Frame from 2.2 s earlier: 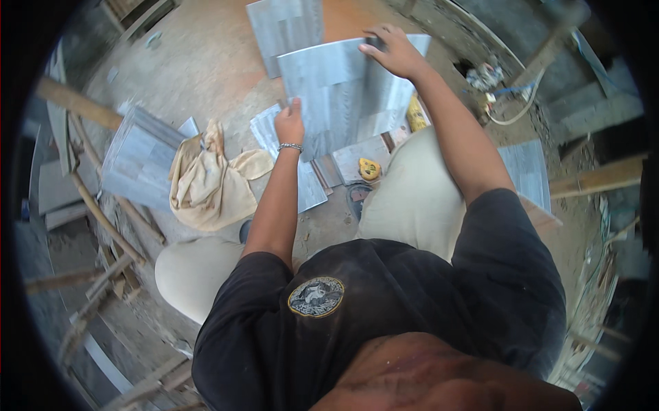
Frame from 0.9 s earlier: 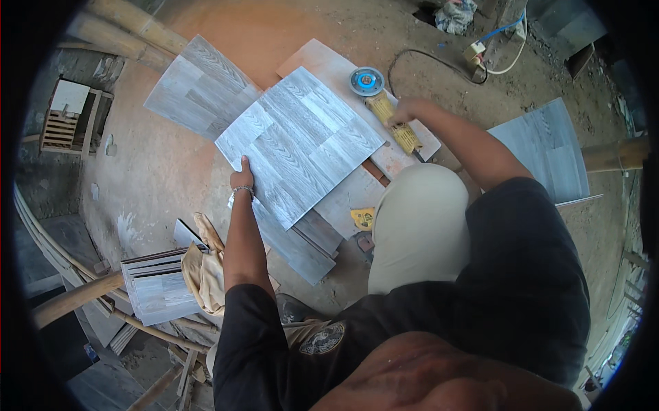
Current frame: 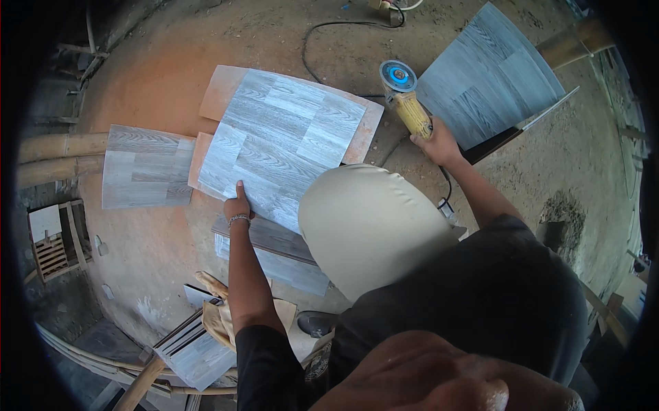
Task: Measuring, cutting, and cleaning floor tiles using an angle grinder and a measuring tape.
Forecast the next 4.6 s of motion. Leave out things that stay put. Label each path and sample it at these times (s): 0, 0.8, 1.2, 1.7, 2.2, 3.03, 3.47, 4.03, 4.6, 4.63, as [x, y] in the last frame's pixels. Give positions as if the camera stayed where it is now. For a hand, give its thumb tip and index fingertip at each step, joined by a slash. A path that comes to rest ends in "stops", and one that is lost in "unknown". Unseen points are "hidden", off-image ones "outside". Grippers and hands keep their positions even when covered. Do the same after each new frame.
cream cleaning cloth: [229, 319] [229, 319] [229, 319] [229, 319] [248, 325] [153, 324] [258, 184] [264, 159] [249, 178] [248, 184]
left hand: [239, 179]/[244, 204] [241, 223]/[245, 242] [279, 265]/[272, 279] [309, 214]/[295, 215] [228, 314]/[220, 318] [115, 332]/[109, 306] [254, 206]/[221, 190] [269, 251]/[253, 254] unknown
right hand: [414, 138]/[429, 122] [415, 142]/[426, 127] [433, 131]/[440, 119] [542, 122]/[544, 111] [459, 253]/[450, 229] [384, 306]/[359, 277] [300, 178]/[280, 128] [291, 157]/[291, 131] [265, 191]/[253, 160] [268, 207]/[254, 176]

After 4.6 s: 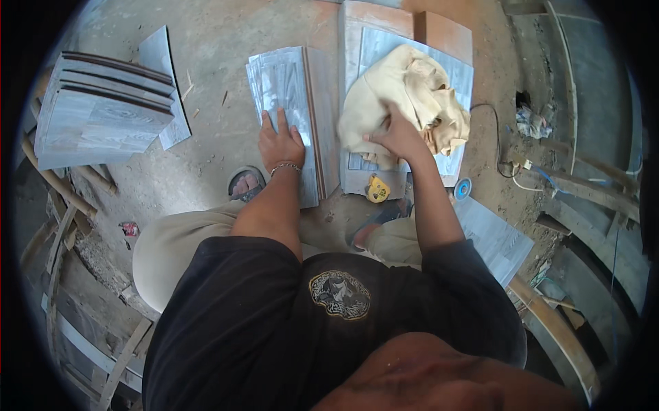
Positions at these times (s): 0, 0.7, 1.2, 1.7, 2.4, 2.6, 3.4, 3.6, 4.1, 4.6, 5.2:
cream cleaning cloth: [404, 105] [443, 137] [380, 107] [415, 53] [473, 79] [471, 92] [372, 131] [368, 126] [417, 83] [445, 84] [470, 92]
right hand: [377, 128]/[394, 96] [454, 117]/[454, 119] [354, 135]/[356, 101] [385, 52]/[408, 34] [456, 67]/[475, 64] [455, 85]/[476, 82] [364, 172]/[356, 146] [365, 165]/[343, 156] [387, 71]/[410, 60] [404, 67]/[425, 72] [460, 89]/[477, 94]

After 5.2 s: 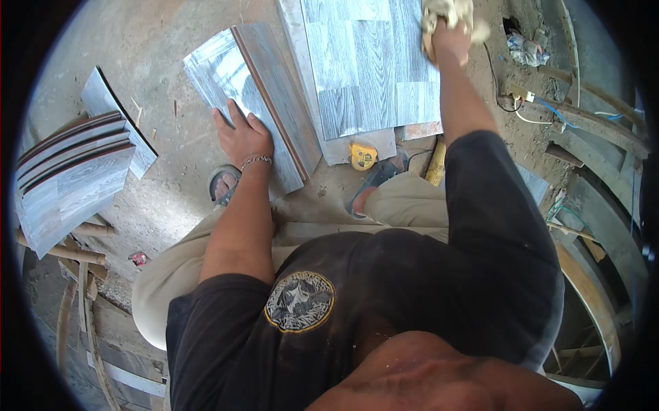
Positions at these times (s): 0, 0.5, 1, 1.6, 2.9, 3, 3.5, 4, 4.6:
cream cleaning cloth: [449, 25] [422, 112] [329, 91] [452, 39] [444, 120] [480, 136] [377, 295] [336, 307] [118, 168]
left hand: [251, 115]/[229, 101] [251, 114]/[230, 99] [250, 114]/[228, 100] [251, 115]/[228, 101] [248, 108]/[226, 94] [257, 108]/[228, 92] [332, 125]/[316, 74] [235, 136]/[242, 104] [113, 129]/[103, 130]
right hand: [436, 23]/[458, 26] [393, 113]/[411, 96] [336, 131]/[311, 127] [396, 8]/[423, 11] [386, 81]/[406, 69] [425, 77]/[441, 78] [352, 55]/[319, 64] [310, 152]/[329, 97] [493, 226]/[499, 206]

